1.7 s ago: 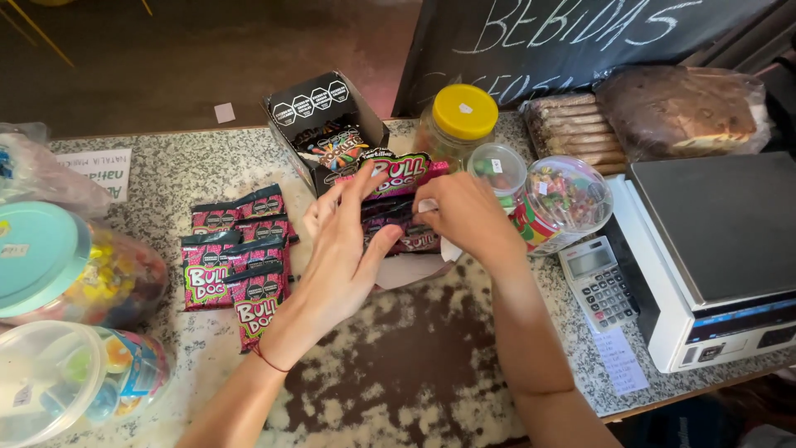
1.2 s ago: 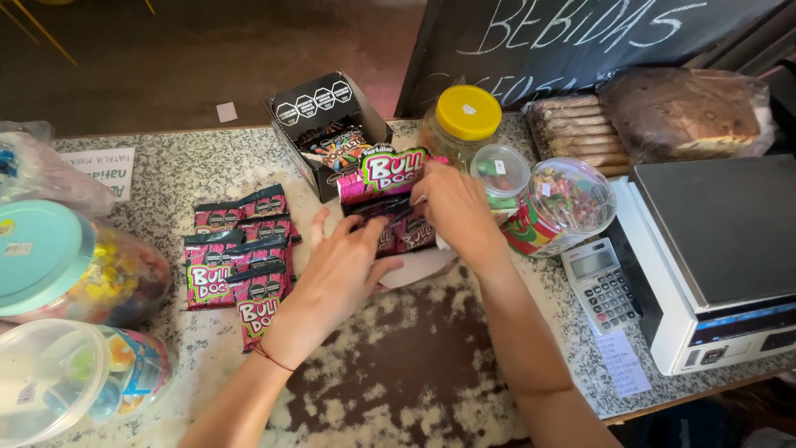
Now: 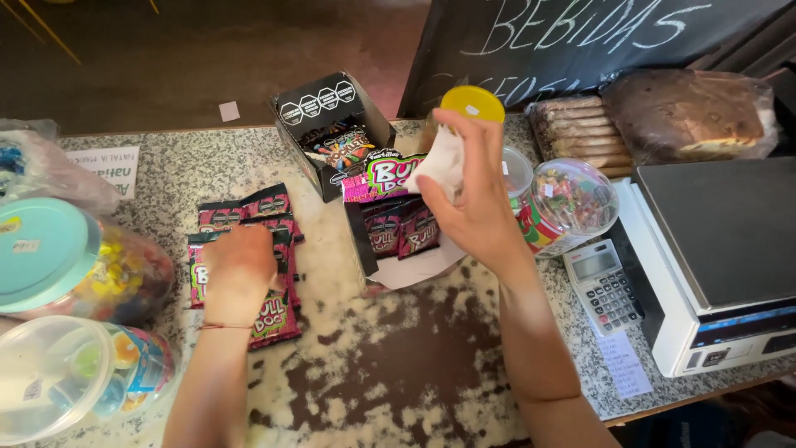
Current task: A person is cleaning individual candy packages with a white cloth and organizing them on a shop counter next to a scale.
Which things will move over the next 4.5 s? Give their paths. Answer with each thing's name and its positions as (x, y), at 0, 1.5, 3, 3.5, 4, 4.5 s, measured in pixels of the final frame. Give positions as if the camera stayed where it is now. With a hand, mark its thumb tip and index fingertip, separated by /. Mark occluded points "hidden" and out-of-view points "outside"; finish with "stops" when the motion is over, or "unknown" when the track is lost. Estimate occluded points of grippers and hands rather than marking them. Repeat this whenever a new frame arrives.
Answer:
white cloth: (439, 165) (382, 196) (334, 217) (319, 196) (331, 198) (329, 189)
pink Bull Dog candy packet: (269, 309) (310, 201) (324, 192) (298, 177) (314, 198) (334, 227)
left hand: (277, 287)/(260, 262) (321, 186)/(336, 164) (286, 181)/(346, 166) (236, 178)/(356, 152) (275, 173)/(338, 160) (251, 174)/(317, 146)
right hand: (419, 178)/(433, 113) (344, 219)/(354, 191) (353, 216)/(335, 177) (322, 233)/(299, 200) (331, 223)/(323, 173) (327, 233)/(311, 198)

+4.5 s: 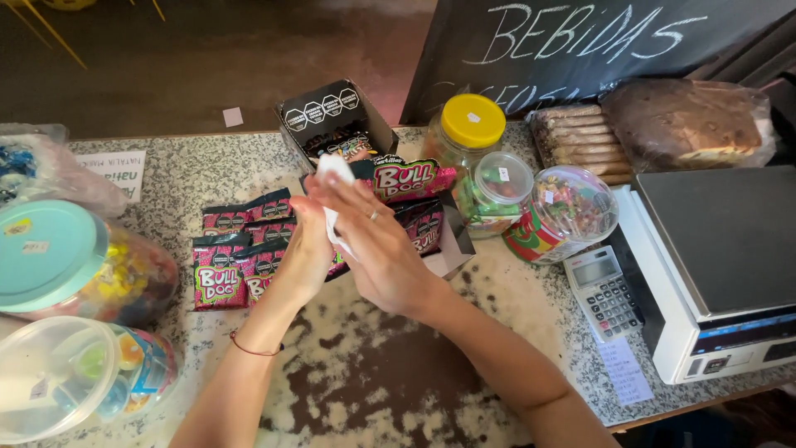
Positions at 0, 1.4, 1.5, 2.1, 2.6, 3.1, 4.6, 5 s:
white cloth: (333, 193) (380, 186) (397, 175) (317, 224) (376, 208) (316, 212) (401, 200) (383, 235)
pink Bull Dog candy packet: (338, 230) (267, 187) (272, 186) (274, 183) (306, 191) (307, 187) (305, 190) (362, 220)
left hand: (257, 178)/(322, 151) (295, 176)/(287, 140) (300, 176)/(288, 140) (248, 180)/(267, 136) (295, 171)/(306, 142) (253, 184)/(333, 155) (241, 178)/(271, 129) (315, 237)/(343, 137)
right hand: (331, 236)/(316, 202) (378, 185)/(384, 178) (399, 168)/(391, 164) (317, 255)/(295, 227) (393, 224)/(370, 185) (311, 265)/(295, 214) (381, 201)/(373, 178) (354, 263)/(361, 188)

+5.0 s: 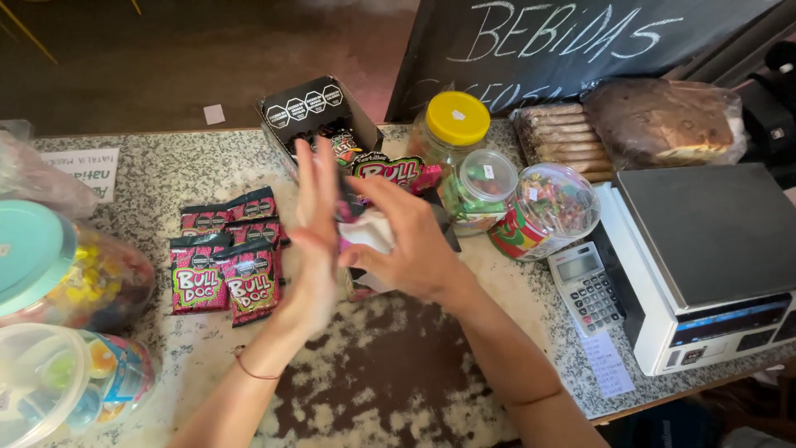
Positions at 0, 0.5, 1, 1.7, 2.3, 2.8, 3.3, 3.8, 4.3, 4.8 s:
white cloth: (367, 233) (430, 202) (392, 230) (380, 224) (390, 205) (386, 213) (382, 182) (303, 197) (321, 173) (287, 236)
pink Bull Dog candy packet: (345, 218) (411, 225) (387, 248) (377, 246) (370, 244) hidden hidden hidden hidden hidden
pink Bull Dog candy packet: (252, 281) (252, 281) (252, 281) (252, 281) (254, 173) (291, 191) (293, 196) (231, 193) (209, 179) (174, 126)
left hand: (295, 236)/(325, 133) (296, 193)/(305, 158) (240, 252)/(242, 239) (242, 261)/(248, 260) (229, 156)/(229, 146) (295, 178)/(292, 196) (288, 177)/(318, 169) (236, 170)/(281, 137) (223, 160)/(268, 132) (211, 165)/(263, 134)
right hand: (337, 262)/(345, 185) (404, 215)/(403, 203) (400, 237)/(389, 238) (392, 230)/(379, 229) (349, 204)/(352, 184) (337, 224)/(337, 197) (379, 173)/(375, 149) (323, 218)/(295, 186) (345, 186)/(317, 167) (292, 236)/(260, 220)

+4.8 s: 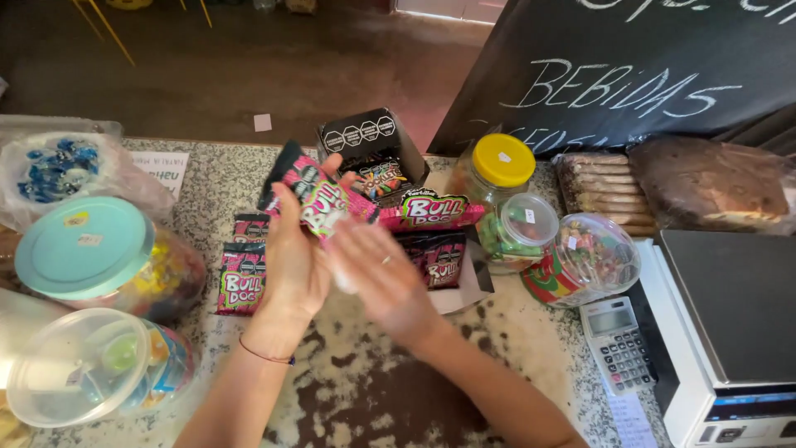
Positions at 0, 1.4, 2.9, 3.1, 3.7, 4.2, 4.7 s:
white cloth: (342, 264) (355, 215) (426, 224) (426, 230) (371, 233) (391, 239) (350, 222)
pink Bull Dog candy packet: (317, 199) (377, 258) (364, 215) (355, 225) (325, 215) (333, 215) (382, 217)
left hand: (283, 191)/(330, 166) (331, 209)/(360, 174) (366, 220)/(335, 232) (370, 220)/(381, 185) (308, 197)/(328, 160) (312, 190)/(341, 163) (340, 210)/(370, 194)
right hand: (346, 264)/(321, 247) (377, 249)/(354, 223) (393, 231)/(404, 205) (393, 232)/(411, 214) (385, 253)/(366, 230) (413, 257)/(391, 237) (334, 306)/(341, 231)

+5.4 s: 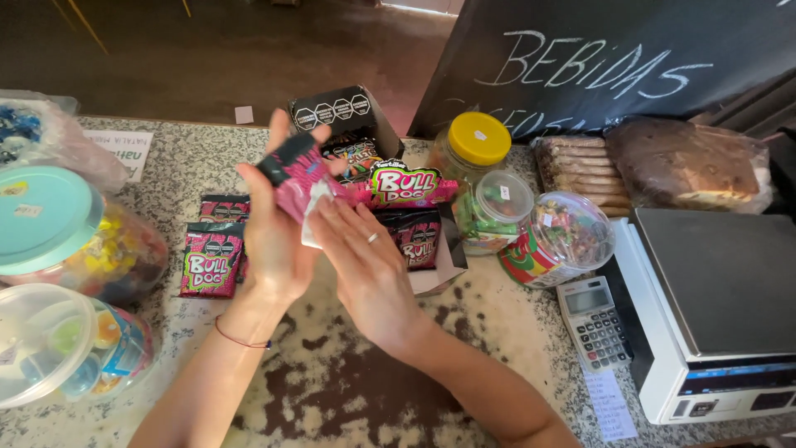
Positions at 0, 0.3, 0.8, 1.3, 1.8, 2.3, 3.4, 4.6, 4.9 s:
white cloth: (315, 218) (377, 237) (442, 228) (433, 226) (424, 222) (406, 200) (332, 211) (368, 181) (305, 201)
pink Bull Dog candy packet: (305, 180) (343, 213) (418, 241) (411, 256) (411, 272) stops
pink Bull Dog candy packet: (260, 246) (260, 246) (260, 246) (260, 246) (273, 248) (317, 216) (282, 178) (298, 187) (285, 176)
left hand: (239, 172)/(282, 116) (262, 203)/(303, 126) (301, 200)/(290, 123) (237, 225)/(249, 219) (256, 228)/(259, 221) (288, 209)/(295, 204) (295, 173)/(322, 180) (309, 171)/(324, 162) (283, 159)/(327, 141)
right hand: (328, 241)/(311, 216) (365, 220)/(351, 196) (427, 227)/(415, 212) (436, 238)/(424, 238) (421, 235)/(421, 234) (366, 234)/(380, 178) (347, 215)/(325, 199) (384, 199)/(361, 173) (318, 247)/(287, 208)

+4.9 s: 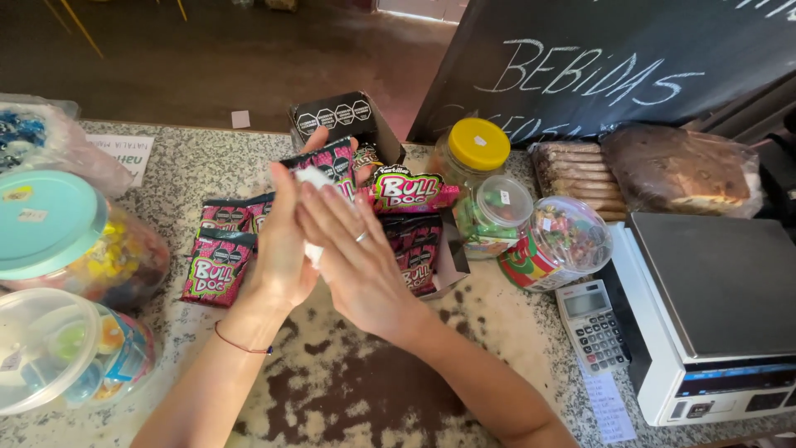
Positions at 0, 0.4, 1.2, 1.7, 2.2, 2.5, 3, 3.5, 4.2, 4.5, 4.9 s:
white cloth: (311, 205) (343, 181) (333, 217) (403, 213) (415, 197) (414, 196) (323, 229) (363, 191) (325, 238) (366, 189) (387, 172)
pink Bull Dog candy packet: (323, 180) (332, 206) (314, 189) (356, 181) (345, 192) (311, 173) (299, 162) (333, 188) (347, 180) (319, 191) (367, 220)
left hand: (293, 164)/(333, 146) (309, 167)/(347, 157) (269, 167)/(294, 122) (336, 190)/(299, 124) (362, 194)/(374, 199) (319, 167)/(340, 149) (276, 158)/(311, 136) (328, 196)/(335, 171) (304, 171)/(346, 148) (284, 168)/(322, 149) (334, 186)/(384, 194)
right hand: (323, 251)/(294, 212) (326, 236)/(334, 174) (311, 258)/(328, 190) (358, 213)/(369, 199) (357, 211)/(383, 208) (404, 191)/(387, 163) (343, 238)/(314, 198) (370, 208)/(355, 171) (332, 240)/(313, 210) (377, 213)/(358, 176) (398, 190)/(379, 152)

